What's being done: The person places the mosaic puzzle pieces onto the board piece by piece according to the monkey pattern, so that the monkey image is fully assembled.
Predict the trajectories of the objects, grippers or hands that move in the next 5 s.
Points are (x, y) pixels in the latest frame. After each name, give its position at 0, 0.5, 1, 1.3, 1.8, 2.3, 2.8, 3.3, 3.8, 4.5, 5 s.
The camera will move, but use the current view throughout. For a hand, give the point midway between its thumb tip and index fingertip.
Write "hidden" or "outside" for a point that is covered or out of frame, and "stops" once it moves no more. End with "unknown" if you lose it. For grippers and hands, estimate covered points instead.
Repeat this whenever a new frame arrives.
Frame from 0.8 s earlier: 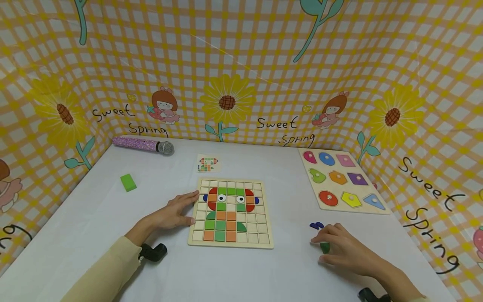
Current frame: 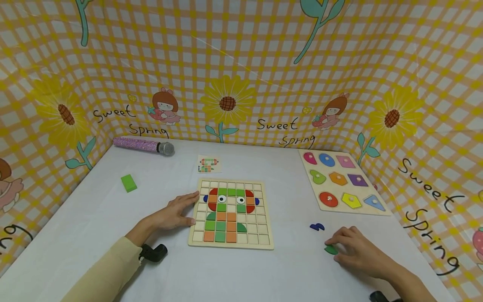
green quarter-circle puzzle piece: (331, 249) (332, 249) (291, 239) (255, 236) (215, 235) (199, 235) stops
right hand: (339, 249) (342, 248) (304, 239) (268, 237) (229, 236) (214, 235) (213, 234) (239, 222) (298, 220) (328, 224) (322, 224)

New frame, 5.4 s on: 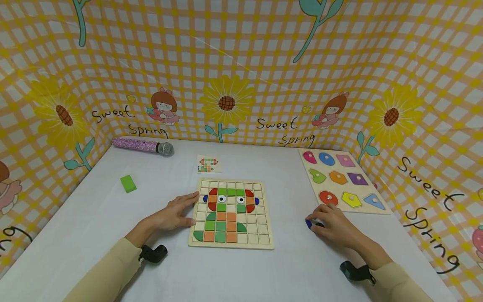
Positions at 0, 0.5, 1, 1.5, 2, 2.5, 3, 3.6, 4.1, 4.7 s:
dark blue semicircle puzzle piece: (309, 223) (289, 219) (241, 220) (210, 222) (201, 224) stops
right hand: (320, 223) (300, 219) (254, 220) (223, 222) (214, 223) (218, 225) (215, 230) (240, 222) (305, 219) (337, 222)

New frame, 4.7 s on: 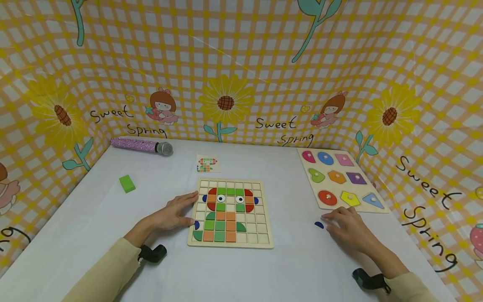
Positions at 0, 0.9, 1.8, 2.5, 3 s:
dark blue semicircle puzzle piece: (319, 225) (308, 221) (220, 216) (203, 214) (201, 215)
right hand: (336, 222) (319, 220) (232, 216) (216, 213) (218, 217)

